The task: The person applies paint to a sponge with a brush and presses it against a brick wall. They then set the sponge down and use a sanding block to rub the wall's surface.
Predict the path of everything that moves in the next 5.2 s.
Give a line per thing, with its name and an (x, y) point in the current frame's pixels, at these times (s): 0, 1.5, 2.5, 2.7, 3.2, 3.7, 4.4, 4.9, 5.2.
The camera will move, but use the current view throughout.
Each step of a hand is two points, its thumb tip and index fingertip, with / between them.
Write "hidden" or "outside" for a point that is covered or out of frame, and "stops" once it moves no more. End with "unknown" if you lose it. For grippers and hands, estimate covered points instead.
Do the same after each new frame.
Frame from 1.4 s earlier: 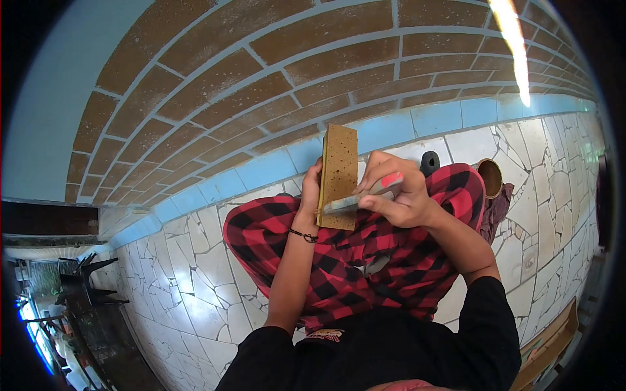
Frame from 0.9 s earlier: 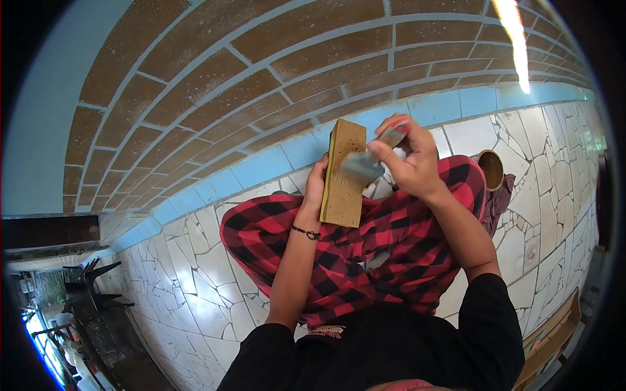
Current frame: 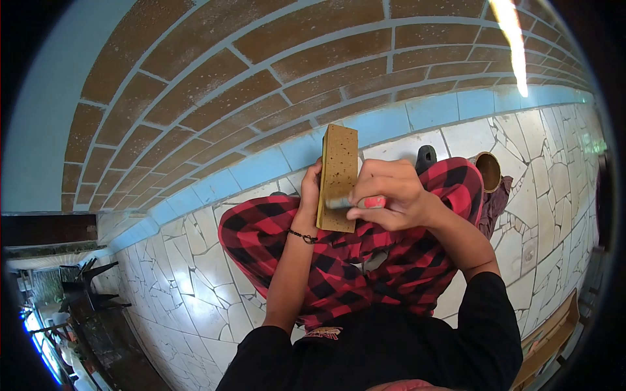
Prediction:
yellow sponge block with black backing: (338, 178) (351, 186) (341, 175) (346, 172) (345, 185) (340, 177) (343, 181) (343, 176) (340, 175)
paintbrush with red-tipped handle: (353, 202) (404, 115) (364, 219) (371, 176) (396, 119) (370, 189) (367, 163) (370, 159) (372, 173)
left hand: (321, 162)/(339, 152) (335, 165)/(352, 153) (324, 160)/(341, 149) (330, 159)/(348, 148) (329, 164)/(345, 152) (320, 162)/(336, 151) (326, 164)/(344, 152) (322, 161)/(338, 150) (320, 162)/(334, 152)
right hand: (353, 212)/(357, 197) (405, 116)/(415, 109) (367, 215)/(366, 195) (370, 163)/(375, 150) (401, 120)/(412, 111) (373, 174)/(383, 161) (364, 173)/(375, 163) (369, 168)/(379, 156) (369, 174)/(381, 162)

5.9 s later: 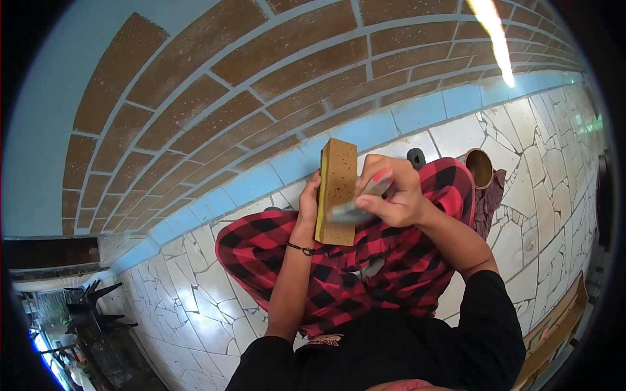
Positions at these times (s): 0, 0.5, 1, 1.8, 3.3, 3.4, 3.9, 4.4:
yellow sponge block with black backing: (336, 191) (335, 187) (335, 187) (336, 188) (325, 189) (324, 188) (322, 184) (358, 177)
paintbrush with red-tipped handle: (357, 203) (357, 210) (358, 207) (353, 199) (482, 123) (505, 142) (480, 168) (478, 158)
left hand: (318, 175)/(332, 162) (318, 175)/(332, 162) (317, 174)/(331, 161) (317, 175)/(332, 161) (302, 176)/(314, 163) (301, 175)/(314, 162) (302, 174)/(317, 167) (339, 166)/(344, 153)
right hand: (354, 203)/(362, 188) (358, 207)/(362, 190) (357, 193)/(360, 178) (353, 191)/(355, 173) (514, 142)/(512, 137) (527, 168)/(522, 162) (495, 189)/(491, 187) (521, 221)/(524, 220)

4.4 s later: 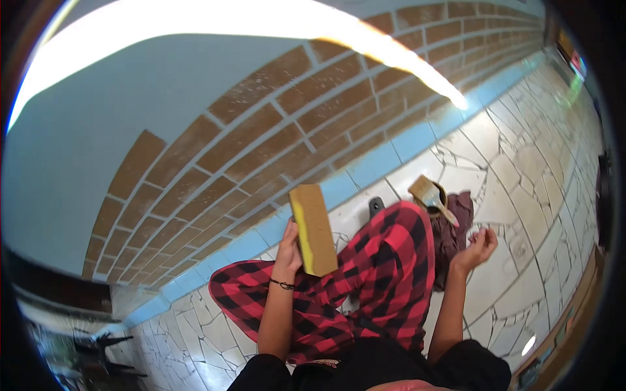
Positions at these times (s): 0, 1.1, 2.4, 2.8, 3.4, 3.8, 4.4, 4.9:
yellow sponge block with black backing: (313, 230) (185, 111) (170, 127) (172, 124) (173, 123) (174, 122) (196, 106) (174, 121)
left hand: (294, 223)/(301, 213) (158, 265)/(144, 248) (180, 189)/(152, 159) (182, 188)/(155, 158) stops
right hand: (483, 230)/(488, 228) (236, 108)/(190, 94) (223, 105)/(190, 101) (225, 103)/(193, 100) stops

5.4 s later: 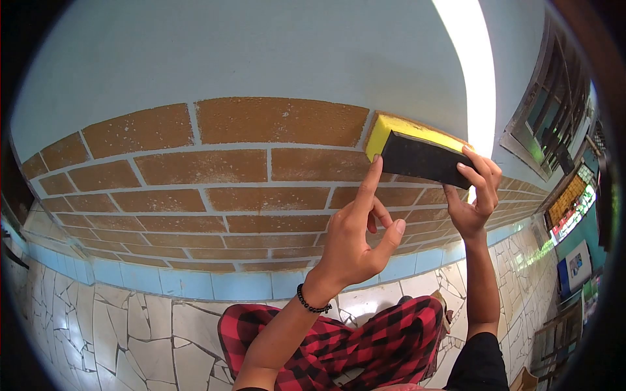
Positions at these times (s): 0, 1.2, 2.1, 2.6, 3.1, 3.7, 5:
right hand: (448, 178)/(459, 166) (448, 178)/(458, 165) (449, 179)/(458, 164) (447, 179)/(457, 165) (446, 178)/(457, 164) (445, 180)/(455, 162) (425, 198)/(446, 165)

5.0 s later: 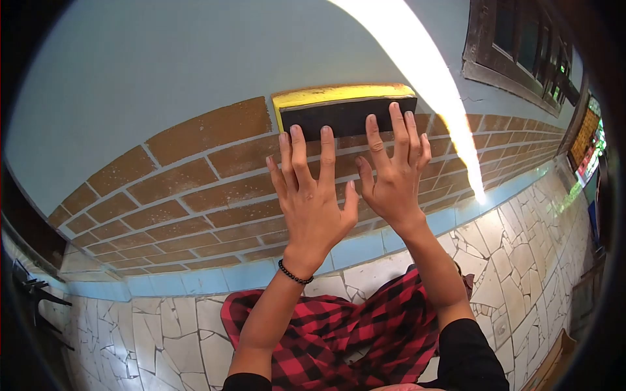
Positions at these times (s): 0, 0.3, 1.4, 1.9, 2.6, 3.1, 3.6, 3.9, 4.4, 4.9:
left hand: (346, 186)/(328, 130) (352, 184)/(334, 125) (339, 172)/(343, 119) (346, 180)/(348, 129) (339, 176)/(347, 123) (350, 181)/(351, 126) (346, 176)/(348, 120) (347, 180)/(347, 122) stops
right hand: (363, 159)/(366, 118) (355, 164)/(361, 122) (347, 154)/(353, 113) unknown

